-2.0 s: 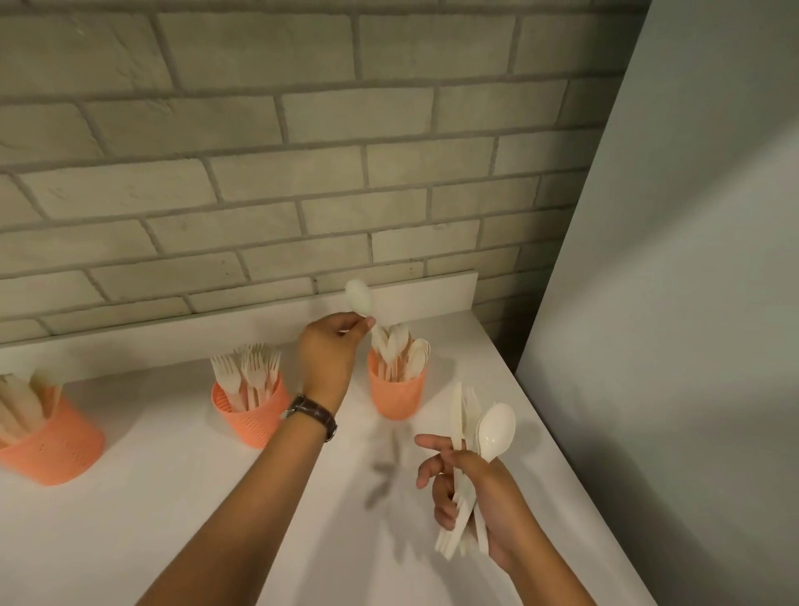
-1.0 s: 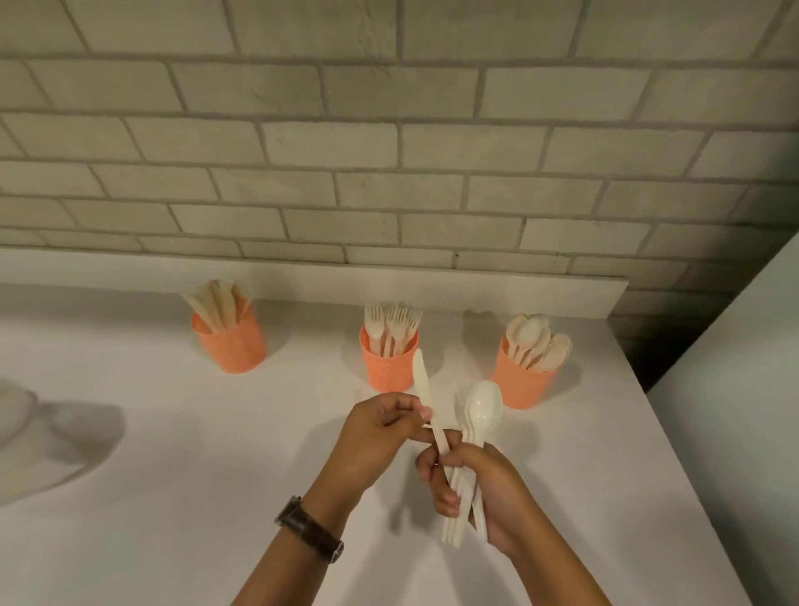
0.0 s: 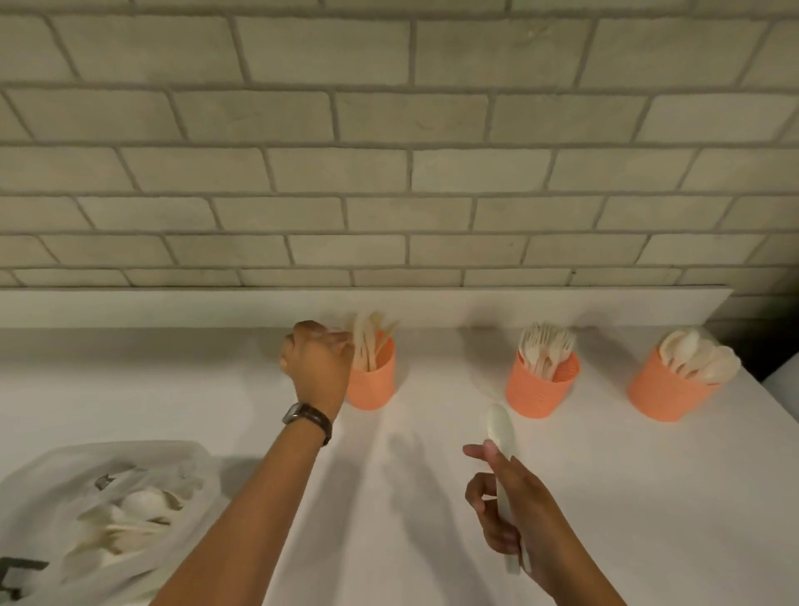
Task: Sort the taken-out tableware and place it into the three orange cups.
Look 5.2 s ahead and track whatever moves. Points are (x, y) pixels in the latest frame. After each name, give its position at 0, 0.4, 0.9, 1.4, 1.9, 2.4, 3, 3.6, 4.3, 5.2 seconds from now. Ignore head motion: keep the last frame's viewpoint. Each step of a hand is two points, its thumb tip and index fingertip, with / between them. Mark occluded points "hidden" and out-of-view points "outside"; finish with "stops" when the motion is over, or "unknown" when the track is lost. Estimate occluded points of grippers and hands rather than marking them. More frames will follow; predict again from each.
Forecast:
small bunch of white plastic cutlery: (506, 475) (548, 477) (631, 480) (705, 483) (718, 468) (688, 434) (717, 478) (716, 442) (704, 351) hidden
few white plastic forks: hidden hidden (648, 465) (728, 464) (763, 463) (745, 453) (607, 332) (562, 355) (643, 364) hidden
left hand: (352, 344)/(350, 336) (409, 389)/(412, 363) (509, 432)/(529, 419) (633, 408)/(647, 406) (775, 486)/(780, 487) (744, 471)/(769, 462) (611, 336)/(606, 326) (558, 361)/(547, 356) (627, 393)/(641, 391) (136, 511)/(145, 506)
right hand: (482, 442)/(461, 455) (545, 463)/(515, 468) (627, 479)/(616, 511) (710, 467)/(683, 463) (721, 467)/(715, 482) (688, 487)/(679, 452) (704, 475)/(697, 466) (706, 457)/(701, 447) (715, 368)/(712, 369) (327, 537)/(305, 529)

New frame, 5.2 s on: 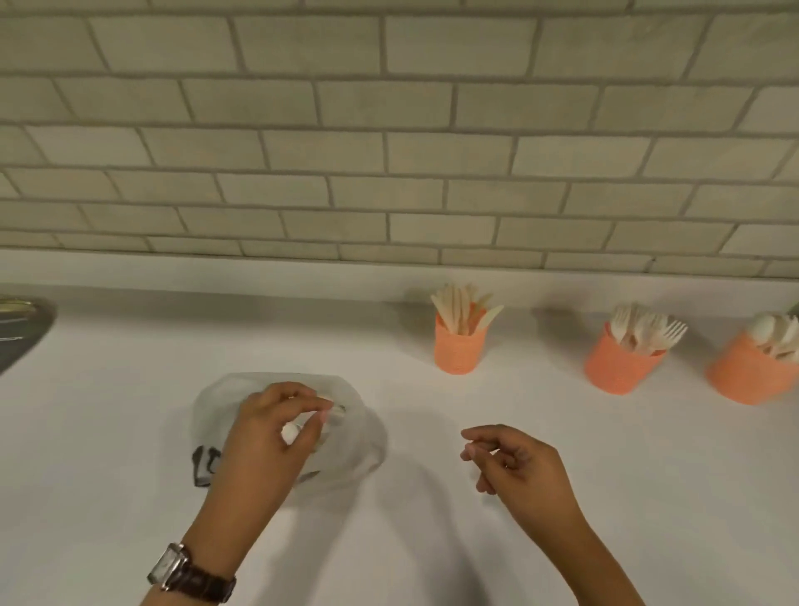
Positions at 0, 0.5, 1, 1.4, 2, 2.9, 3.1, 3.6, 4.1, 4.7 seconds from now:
translucent white plastic bag: (287, 435) (286, 444) (305, 456) (320, 439) (319, 437) (251, 440) (251, 440) (251, 440) hidden hidden
bunch of white plastic spoons and knives: hidden (263, 447) (277, 463) (259, 445) (264, 369) (521, 437) (649, 450) outside outside outside
pair of white plastic spoons: hidden hidden hidden hidden hidden hidden hidden (753, 454) outside outside
left hand: (324, 416)/(336, 410) (218, 456)/(244, 414) (207, 476)/(210, 398) (193, 447)/(198, 373) (175, 435)/(196, 368) (456, 445)/(462, 430) (672, 491)/(642, 472) (778, 484)/(777, 488) outside outside
right hand: (473, 453)/(460, 441) (309, 428)/(304, 422) (290, 492)/(303, 437) (300, 461)/(298, 459) (272, 406)/(278, 397) (496, 440)/(495, 438) (593, 459)/(595, 455) (727, 510)/(736, 457) outside/(793, 460) outside

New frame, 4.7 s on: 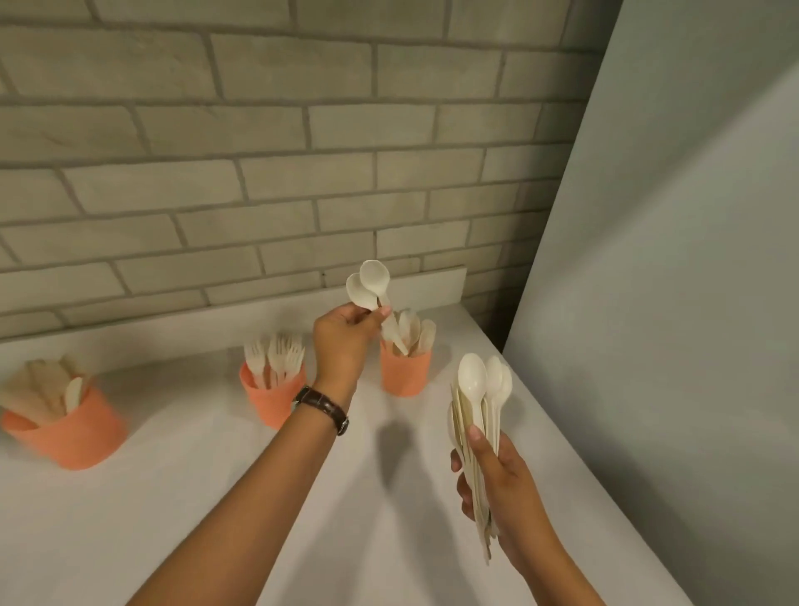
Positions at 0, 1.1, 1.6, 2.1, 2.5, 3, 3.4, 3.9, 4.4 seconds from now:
bunch of white plastic spoons and knives: (479, 437) (457, 392) (455, 384) (457, 392) (464, 403) (467, 404) (484, 397) (475, 401) (467, 404)
few white plastic spoons: hidden (450, 374) (453, 370) (450, 377) (438, 370) (423, 344) (398, 297) (409, 323) (421, 339)
left hand: (388, 311)/(385, 319) (464, 393)/(450, 391) (463, 394)/(457, 407) (461, 381)/(453, 391) (443, 374)/(450, 380) (418, 341)/(434, 345) (396, 300)/(403, 309) (404, 332)/(400, 340) (420, 348)/(413, 348)
right hand: (469, 424)/(456, 432) (424, 417)/(441, 393) (445, 398)/(430, 390) (431, 424)/(449, 383) (432, 421)/(439, 395) (437, 434)/(438, 401) (453, 417)/(465, 395) (445, 422)/(456, 401) (440, 420)/(446, 411)

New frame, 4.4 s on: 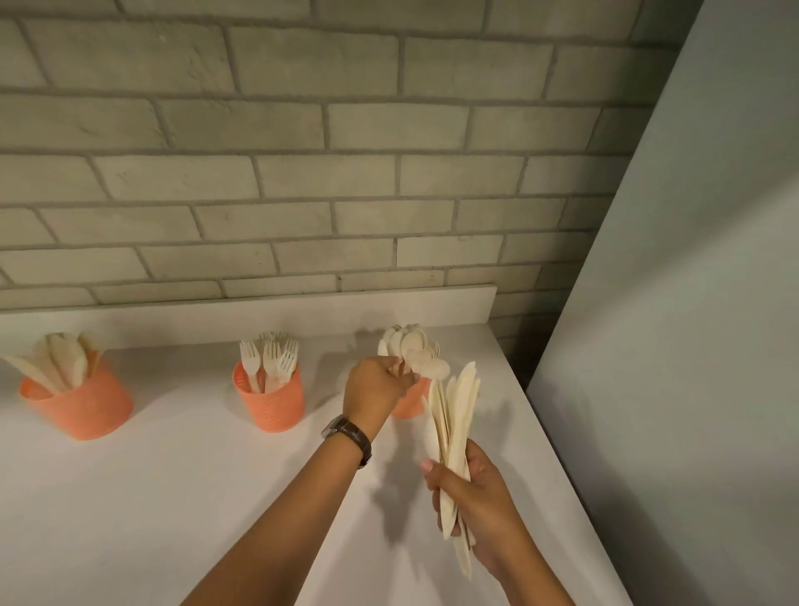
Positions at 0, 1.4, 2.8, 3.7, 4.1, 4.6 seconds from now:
bunch of white plastic spoons and knives: (453, 450) outside outside (72, 466) (63, 464) (10, 486)
few white plastic spoons: (418, 365) (395, 365) stops
few cream plastic knives: hidden outside outside (21, 377) hidden hidden
left hand: (419, 373)/(412, 371) outside outside outside/(12, 391) outside outside
right hand: (417, 464)/(429, 453) outside outside (62, 465)/(51, 451) (44, 469)/(45, 466) outside

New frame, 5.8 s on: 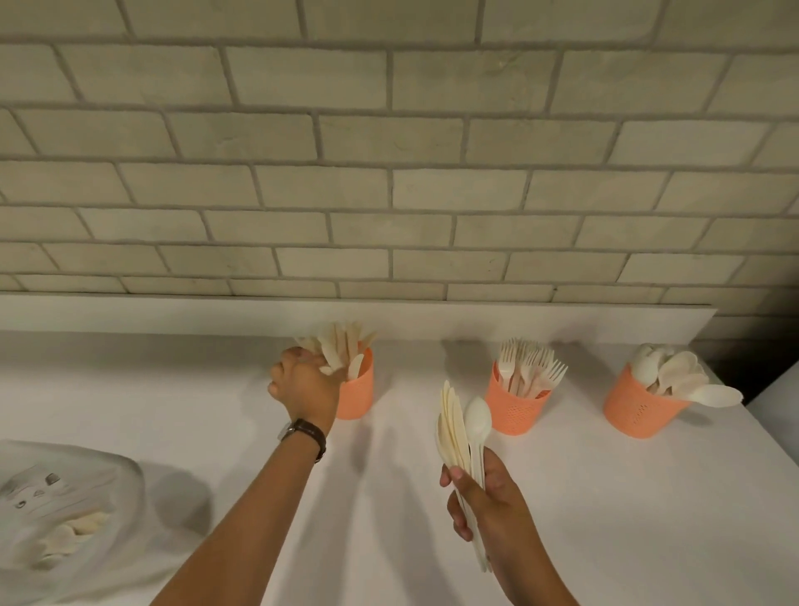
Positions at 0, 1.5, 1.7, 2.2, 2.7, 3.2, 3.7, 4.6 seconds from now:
bunch of white plastic spoons and knives: (464, 460) (455, 466) (465, 457) (468, 459) (462, 457) (459, 456) (591, 486) (659, 368)
few cream plastic knives: hidden (425, 457) (415, 447) (327, 307) (349, 347) hidden hidden hidden
left hand: (348, 369)/(332, 366) (425, 455)/(438, 453) (412, 441)/(425, 447) (320, 300)/(321, 314) (355, 336)/(335, 349) (354, 394)/(360, 378) (480, 439)/(491, 427) (554, 434)/(572, 421)
right hand: (450, 466)/(444, 455) (440, 467)/(433, 446) (448, 457)/(443, 431) (458, 472)/(450, 471) (459, 457)/(449, 480) (462, 486)/(456, 442) (603, 518)/(581, 480) (662, 373)/(660, 375)

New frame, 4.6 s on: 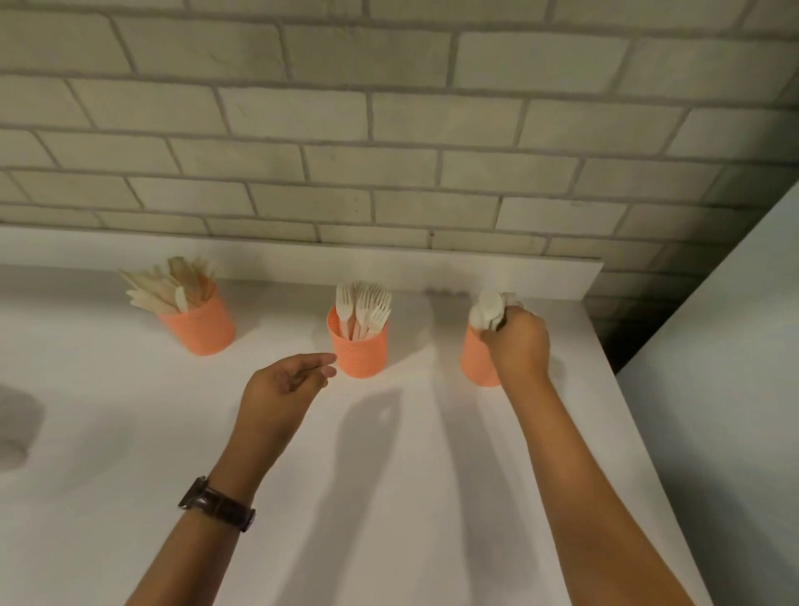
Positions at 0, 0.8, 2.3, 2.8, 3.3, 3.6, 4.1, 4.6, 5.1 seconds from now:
bunch of mixed white plastic cutlery: hidden hidden hidden outside outside outside (49, 400) (295, 434) (415, 428)
white plastic fork: hidden hidden hidden hidden outside outside outside (224, 432) (300, 411)
left hand: (323, 370)/(336, 356) (45, 375)/(47, 366) outside outside outside outside outside (250, 432)/(268, 419) (322, 407)/(329, 397)
right hand: (489, 320)/(493, 323) (190, 411)/(178, 401) unknown

